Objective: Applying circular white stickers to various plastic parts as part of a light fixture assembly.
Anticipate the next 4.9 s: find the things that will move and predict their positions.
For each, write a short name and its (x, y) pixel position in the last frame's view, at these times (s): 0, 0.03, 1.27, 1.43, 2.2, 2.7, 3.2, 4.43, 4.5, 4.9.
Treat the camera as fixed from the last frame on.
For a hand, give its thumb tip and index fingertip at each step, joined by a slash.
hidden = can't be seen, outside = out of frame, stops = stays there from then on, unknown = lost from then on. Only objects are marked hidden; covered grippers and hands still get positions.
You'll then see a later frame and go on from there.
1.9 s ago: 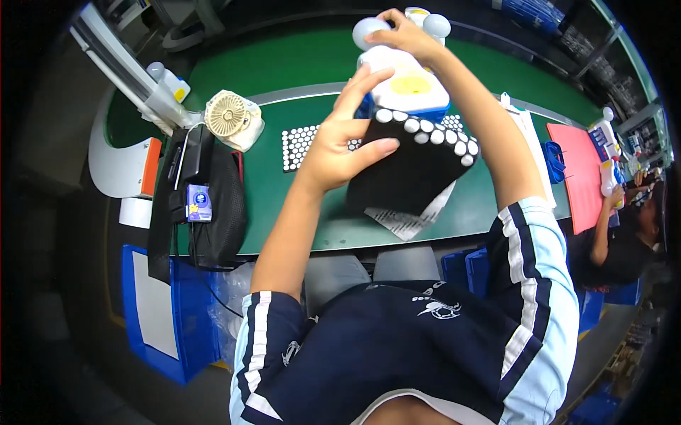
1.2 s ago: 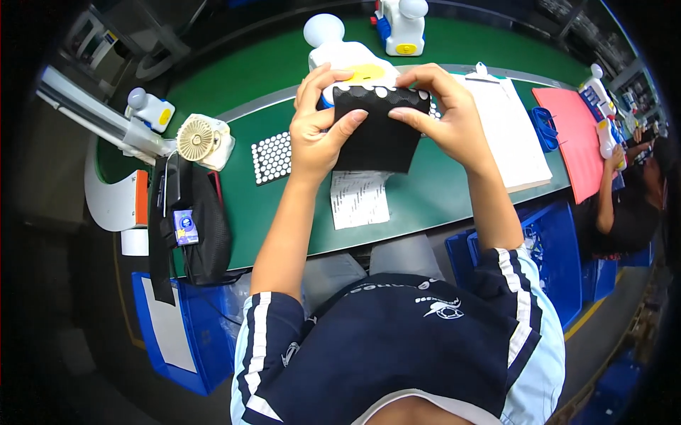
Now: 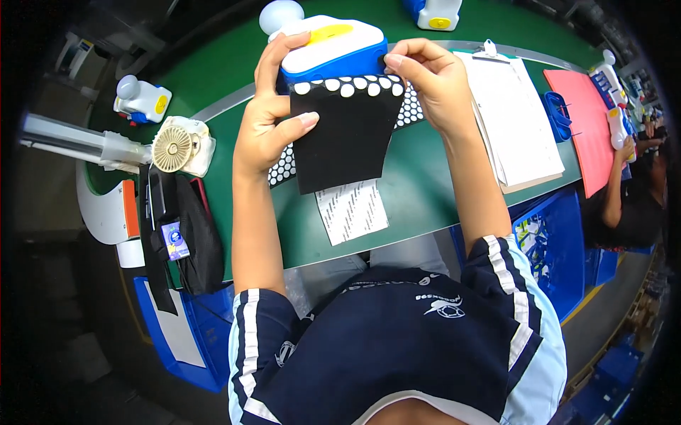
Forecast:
left hand: (314, 121)/(320, 110) (313, 121)/(319, 111) (312, 126)/(302, 123) (317, 122)/(312, 114) (331, 116)/(326, 112) (341, 125)/(321, 126) (334, 135)/(338, 112) (334, 119)/(325, 116) (336, 116)/(327, 118) (343, 136)/(337, 114)
right hand: (390, 59)/(387, 53) (390, 57)/(387, 52) (385, 48)/(376, 23) (381, 48)/(371, 22) (340, 95)/(345, 81) (372, 69)/(375, 57) (358, 71)/(360, 63) (352, 91)/(356, 54) (345, 112)/(347, 65) (337, 98)/(348, 63)

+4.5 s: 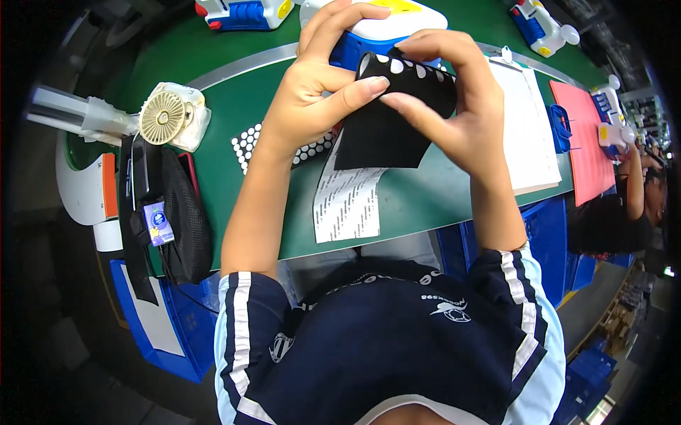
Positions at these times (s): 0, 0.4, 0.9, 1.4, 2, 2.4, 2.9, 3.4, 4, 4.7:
white and blue toy projector with bulb: (381, 27) (388, 26) (397, 28) (386, 35) (385, 86) (387, 92) (386, 93) (383, 91) (374, 40) (341, 8)
black sticker sheet with white backing: (385, 122) (381, 123) (385, 119) (340, 98) (300, 105) (300, 105) (300, 107) (299, 108) (330, 101) (326, 108)
left hand: (377, 97)/(361, 97) (380, 119)/(375, 94) (388, 102)/(371, 97) (311, 60)/outside (259, 59)/(293, 12) (243, 67)/(284, 31) (240, 65)/(287, 43) (241, 66)/(279, 36) (286, 62)/(307, 5) (304, 72)/(323, 66)
right hand: (394, 94)/(413, 45) (391, 77)/(416, 43) (408, 68)/(416, 54) (417, 120)/(417, 116) (416, 114)/(412, 112) (415, 113)/(410, 110) (414, 113)/(408, 110) (410, 110)/(406, 97) (405, 112)/(400, 93) (356, 45)/(363, 31)

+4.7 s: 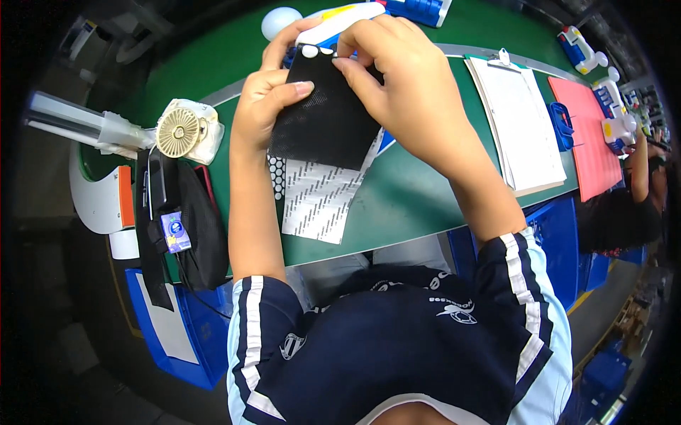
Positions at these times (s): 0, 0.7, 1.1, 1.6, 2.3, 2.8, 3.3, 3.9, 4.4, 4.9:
white and blue toy projector with bulb: (332, 30) (385, 101) (386, 106) (387, 105) (392, 104) (396, 101) (361, 59) (334, 71) (366, 73) (379, 84)
white and blue toy projector with bulb: (418, 11) (418, 11) (418, 11) (418, 11) (418, 11) (418, 11) (418, 11) (502, 15) (503, 33) (479, 100)
black sticker sheet with white backing: (325, 122) (303, 122) (304, 124) (304, 123) (311, 119) (317, 119) (319, 120) (302, 122) (300, 92) (309, 79)
left hand: (303, 91)/(321, 84) (247, 83)/(271, 73) (244, 80)/(264, 73) (245, 78)/(268, 73) (244, 78)/(271, 67) (257, 77)/(284, 65) (289, 82)/(303, 46) (247, 135)/(279, 58) (262, 50)/(295, 21) (244, 38)/(256, 33)
right hand: (346, 64)/(350, 51) (377, 152)/(376, 149) (377, 152)/(379, 150) (376, 152)/(378, 150) (373, 150)/(377, 149) (374, 152)/(391, 148) (459, 70)/(465, 63) (537, 13)/(541, 3) outside (508, 87)/(536, 73)

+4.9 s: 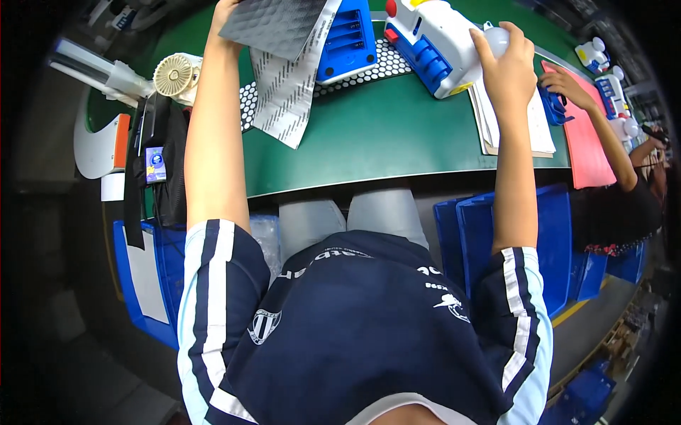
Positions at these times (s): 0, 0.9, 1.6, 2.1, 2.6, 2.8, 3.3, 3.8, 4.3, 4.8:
white and blue toy projector with bulb: (346, 37) (343, 43) (351, 43) (352, 44) (328, 57) (327, 63) (327, 70) (329, 65) (293, 66) outside
white and blue toy projector with bulb: (438, 45) (450, 52) stops
black sticker sheet with white backing: (282, 32) (256, 53) (259, 58) (262, 57) (232, 67) (232, 66) (231, 71) (241, 63) (213, 68) (195, 60)
left hand: outside (219, 4)/outside (220, 4)/outside (225, 10)/(227, 3) (201, 25)/(202, 19) (197, 23)/(199, 14) (199, 29)/(204, 17) (200, 30)/(201, 18) (193, 41)/(216, 36) (161, 59)/(173, 32)
right hand: (469, 32)/(501, 22) (311, 60)/(318, 37) (315, 59)/(318, 42) (311, 62)/(322, 35) (304, 82)/(358, 26) (306, 89)/(360, 35) (303, 98)/(359, 45) (324, 70)/(361, 45) (342, 54)/(299, 73) outside

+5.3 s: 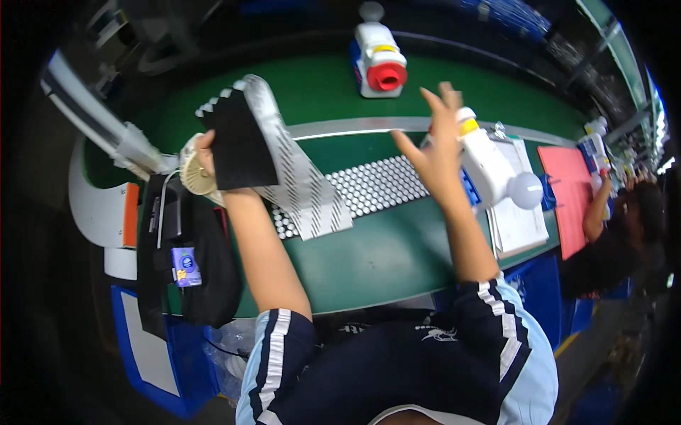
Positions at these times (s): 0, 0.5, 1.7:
white and blue toy projector with bulb: (479, 161) (465, 171) (372, 138)
black sticker sheet with white backing: (250, 143) (328, 157) (426, 248)
left hand: (206, 136)/(223, 105) (286, 115)/(319, 96) (413, 240)/(384, 239)
right hand: (404, 131)/(434, 92) (501, 170)/(539, 140) (479, 203)/(482, 168)

